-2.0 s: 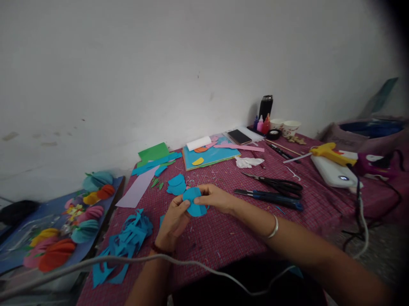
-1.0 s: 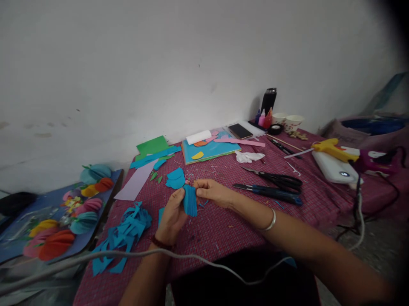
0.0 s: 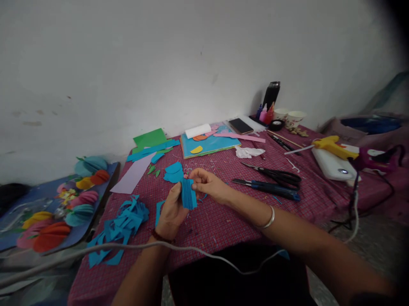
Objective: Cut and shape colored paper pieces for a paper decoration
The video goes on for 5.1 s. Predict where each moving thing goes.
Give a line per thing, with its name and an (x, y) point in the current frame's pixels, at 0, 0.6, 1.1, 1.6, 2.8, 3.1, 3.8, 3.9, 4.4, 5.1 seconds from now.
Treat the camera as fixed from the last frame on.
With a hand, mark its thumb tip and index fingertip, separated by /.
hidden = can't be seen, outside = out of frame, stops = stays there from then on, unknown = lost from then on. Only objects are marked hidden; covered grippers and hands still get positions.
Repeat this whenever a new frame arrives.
right hand: (191, 187)/(192, 180) (190, 191)/(196, 191) (190, 187)/(192, 183) (190, 190)/(194, 189) (190, 189)/(194, 189) (190, 188)/(194, 190) (190, 189)/(194, 188) (191, 190)/(194, 188) (189, 187)/(192, 183) (190, 186)/(193, 184)

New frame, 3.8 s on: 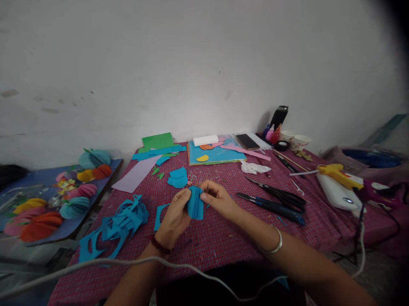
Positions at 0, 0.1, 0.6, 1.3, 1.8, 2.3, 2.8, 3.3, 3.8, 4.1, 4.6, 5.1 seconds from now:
left hand: (190, 191)/(193, 191) (190, 191)/(193, 192) (191, 191)/(193, 192) (192, 191)/(193, 194) (193, 192)/(194, 194) (194, 192)/(194, 198) (194, 192)/(194, 197) (194, 192)/(193, 201) stops

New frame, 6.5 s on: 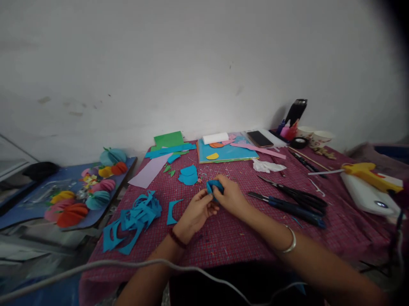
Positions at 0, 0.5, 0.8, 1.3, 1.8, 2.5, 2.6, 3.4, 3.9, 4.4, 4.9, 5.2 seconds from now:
stack of round blue paper cutouts: (214, 186) (218, 183) (218, 181) (218, 171) (234, 174) (241, 168) (242, 171) stops
small stack of blue paper pieces: (173, 157) (173, 157) (173, 157) (173, 157) (173, 157) (173, 157) (173, 157) (172, 155) (172, 149) (215, 181) (216, 192) (213, 192)
left hand: (215, 194)/(214, 194) (200, 181)/(194, 186) (195, 174)/(194, 172) (220, 179)/(215, 183) (230, 175)/(229, 176) (216, 168)/(217, 166) (193, 162)/(195, 163) (172, 158)/(171, 157) (174, 152)/(173, 149) (220, 185)/(215, 180) (224, 192)/(224, 196) (216, 198)/(215, 197)
right hand: (215, 188)/(214, 188) (218, 179)/(220, 179) (217, 177)/(219, 177) (221, 175)/(219, 172) (240, 177)/(236, 176) (246, 169)/(243, 164) (248, 172)/(246, 167) (234, 170)/(230, 165) (232, 171)/(228, 167) (226, 182)/(218, 169) (220, 188)/(217, 185) (218, 195)/(211, 190)

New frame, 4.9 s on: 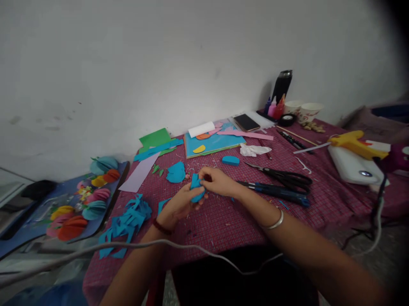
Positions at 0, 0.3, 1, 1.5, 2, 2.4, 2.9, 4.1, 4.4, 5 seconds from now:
small stack of blue paper pieces: (197, 188) (194, 189) (189, 181) (201, 207) (201, 207) (195, 192) (197, 196) (201, 193) (202, 195) (208, 213)
pile of curved blue paper pieces: (176, 173) (176, 173) (176, 173) (176, 173) (176, 173) (177, 172) hidden (176, 162) (191, 188) (205, 205)
left hand: (204, 187)/(206, 190) (199, 194)/(198, 192) (194, 186)/(192, 181) (199, 212)/(203, 212) (202, 210)/(202, 214) (175, 187)/(182, 177) unknown
right hand: (202, 183)/(198, 180) (200, 191)/(192, 187) (199, 185)/(200, 187) (210, 206)/(205, 204) (208, 208)/(206, 209) (202, 193)/(203, 195) (204, 197)/(203, 198) (205, 194)/(205, 196) (208, 195)/(204, 195) (215, 213)/(207, 206)

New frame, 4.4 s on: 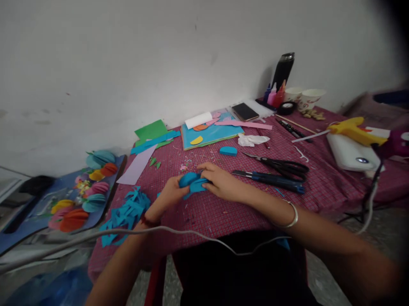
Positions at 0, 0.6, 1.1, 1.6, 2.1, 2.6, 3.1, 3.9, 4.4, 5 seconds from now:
small stack of blue paper pieces: (198, 185) (206, 201) (204, 196) (204, 199) (210, 205) (209, 200) (212, 198) (185, 165) (190, 168) (187, 168)
pile of curved blue paper pieces: (188, 179) (201, 198) (203, 195) (203, 198) (209, 205) (208, 200) (211, 198) (184, 164) (190, 167) (187, 167)
left hand: (193, 185)/(190, 186) (203, 209)/(202, 186) (207, 198)/(198, 180) (205, 200)/(200, 183) (210, 204)/(215, 199) (208, 204)/(208, 189) (209, 203)/(212, 197) (186, 169)/(186, 170) (190, 175)/(190, 176) (189, 174)/(191, 169)
right hand: (205, 185)/(200, 186) (212, 203)/(204, 197) (210, 191)/(205, 184) (205, 207)/(200, 193) (217, 196)/(209, 183) (209, 209)/(204, 188) (215, 201)/(210, 182) (189, 168)/(193, 169) (194, 171)/(198, 171) (192, 173)/(197, 174)

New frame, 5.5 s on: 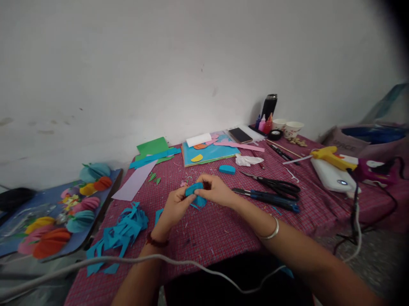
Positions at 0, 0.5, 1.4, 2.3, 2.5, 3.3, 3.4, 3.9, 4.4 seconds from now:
left hand: (196, 194)/(197, 196) (205, 201)/(203, 190) (200, 195)/(197, 198) (194, 193)/(195, 189) (195, 188)/(194, 193) (189, 187)/(188, 187) (188, 186)/(190, 188) (195, 193)/(192, 193) (191, 192)/(192, 193)
right hand: (196, 191)/(199, 189) (199, 191)/(202, 190) (198, 188)/(203, 191) (195, 197)/(194, 191) (196, 199)/(197, 197) (192, 201)/(196, 202) (192, 201)/(197, 203) (196, 193)/(197, 196) (192, 200)/(191, 195)

